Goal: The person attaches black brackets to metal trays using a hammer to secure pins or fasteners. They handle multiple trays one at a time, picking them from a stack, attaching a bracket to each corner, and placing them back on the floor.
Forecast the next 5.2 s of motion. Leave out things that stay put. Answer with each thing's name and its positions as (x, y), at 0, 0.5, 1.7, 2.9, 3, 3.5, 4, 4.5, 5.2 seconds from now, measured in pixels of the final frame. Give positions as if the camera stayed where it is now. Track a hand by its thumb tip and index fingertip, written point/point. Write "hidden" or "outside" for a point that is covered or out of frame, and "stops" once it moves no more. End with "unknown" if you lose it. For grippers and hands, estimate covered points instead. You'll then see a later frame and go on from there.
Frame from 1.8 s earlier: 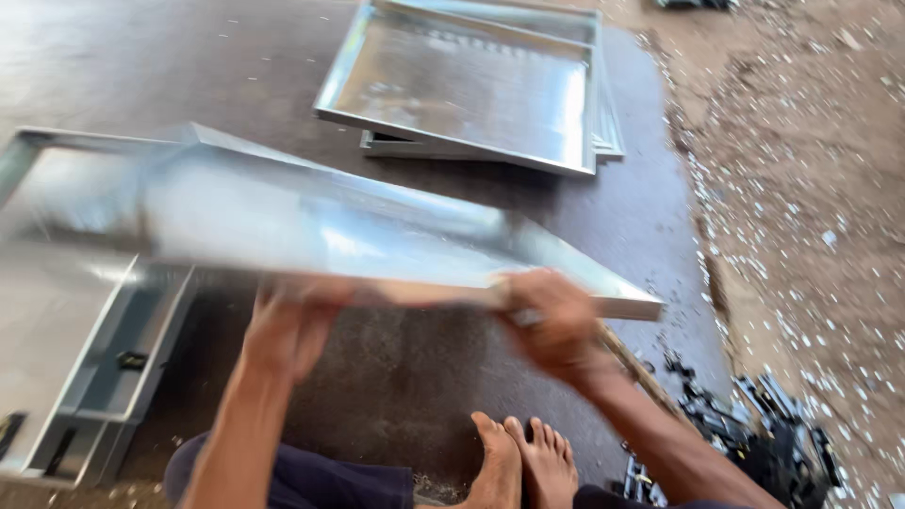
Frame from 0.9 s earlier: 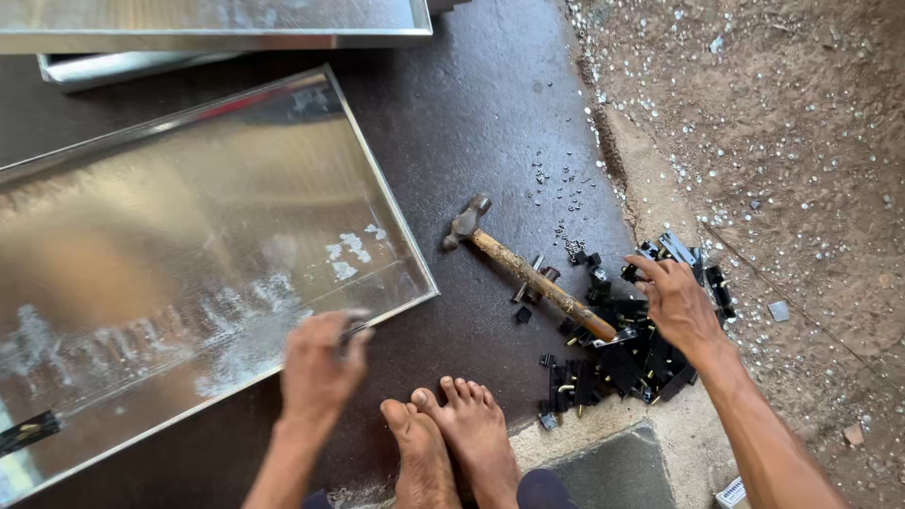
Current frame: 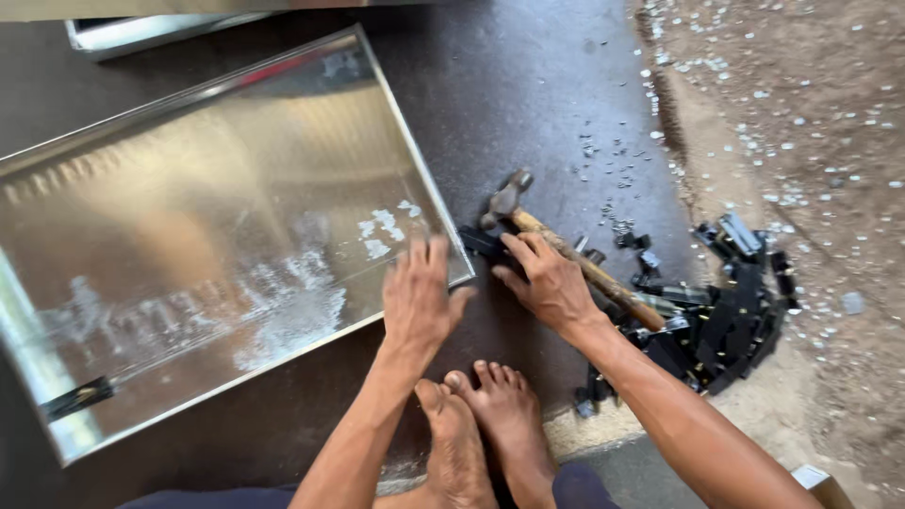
shiny metal tray: (226, 243) (226, 243) (172, 253) (198, 252) (194, 254) (218, 245) (232, 241) stops
wooden-handled hammer: (568, 254) (568, 254) (568, 254) (568, 254) (568, 254) (568, 254) (599, 298) (533, 290) (545, 274)
black bracket with brass pin: (485, 245) (417, 261) (410, 257) (420, 262) (417, 262) (442, 246) (453, 246) stops
left hand: (463, 286)/(441, 250) (425, 273)/(417, 247) (404, 271)/(395, 251) (410, 277)/(405, 260) (410, 277)/(404, 261) (432, 260)/(424, 246) (450, 261)/(430, 252) (441, 253)/(435, 251) (444, 250)/(434, 247)
right hand: (501, 267)/(508, 236) (565, 188)/(568, 177) (431, 281)/(449, 265) (457, 240)/(444, 232) (451, 245)/(445, 234) (457, 258)/(469, 261) (603, 329)/(639, 304) (548, 335)/(552, 351) (553, 315)/(560, 341)

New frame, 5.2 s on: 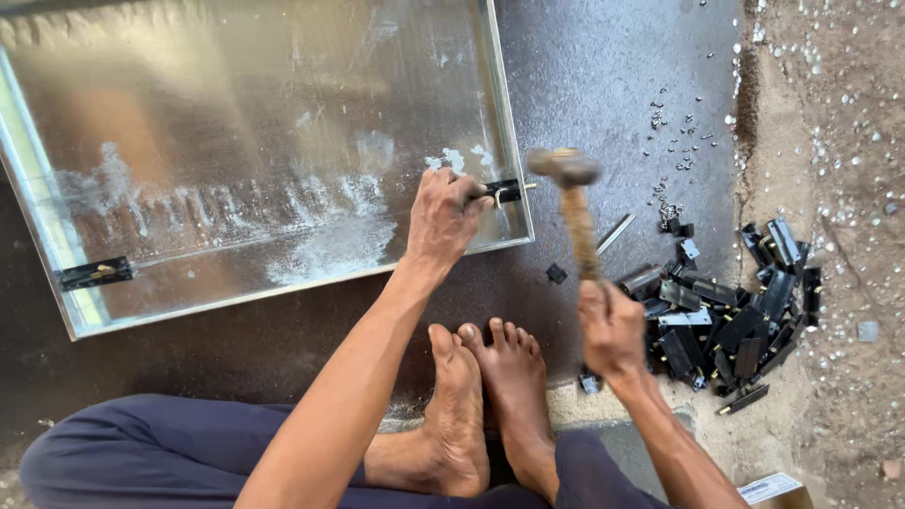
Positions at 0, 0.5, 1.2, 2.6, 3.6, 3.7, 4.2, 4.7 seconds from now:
wooden-handled hammer: (581, 240) (734, 287) (626, 259) (712, 293) (624, 226) (835, 276) (618, 288) (614, 319)
thin steel punch: (614, 233) (614, 233) (614, 233) (614, 233) (614, 233) (614, 233) (614, 233) (677, 205)
thick dark metal punch: (641, 280) (641, 280) (641, 280) (652, 253) (504, 166) (510, 163) (551, 259) (595, 363)
left hand: (487, 197)/(477, 192) (637, 216)/(635, 178) (504, 175)/(513, 165) (653, 276)/(657, 258) (501, 177)/(514, 156) (500, 179)/(513, 161) (510, 216)/(512, 180) (509, 258)/(485, 180)
right hand: (588, 282)/(585, 308) (716, 339)/(689, 365) (642, 317)/(634, 348) (709, 351)/(687, 378) (645, 302)/(618, 323) (718, 315)/(688, 316) (631, 346)/(644, 362) (671, 210)/(680, 200)

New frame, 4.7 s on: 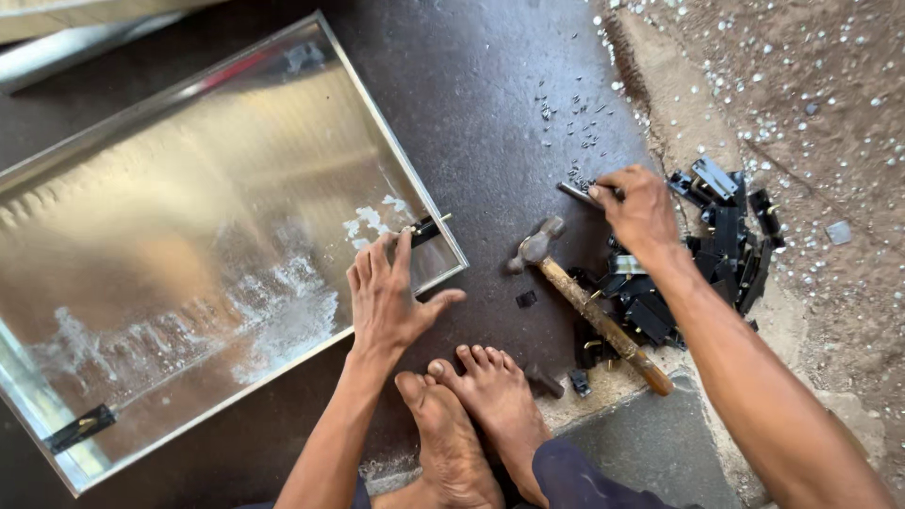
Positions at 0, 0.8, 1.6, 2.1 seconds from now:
shiny metal tray: (205, 252) (205, 252) (194, 267) (185, 277)
thin steel punch: (581, 195) (573, 196) (555, 218) (540, 237)
left hand: (453, 294)/(403, 233) (415, 254)/(406, 239) (407, 298)/(382, 305) (372, 261)/(342, 257)
right hand: (594, 195)/(600, 183) (578, 183)/(582, 171) (569, 182)/(577, 180) (420, 240)/(416, 218)

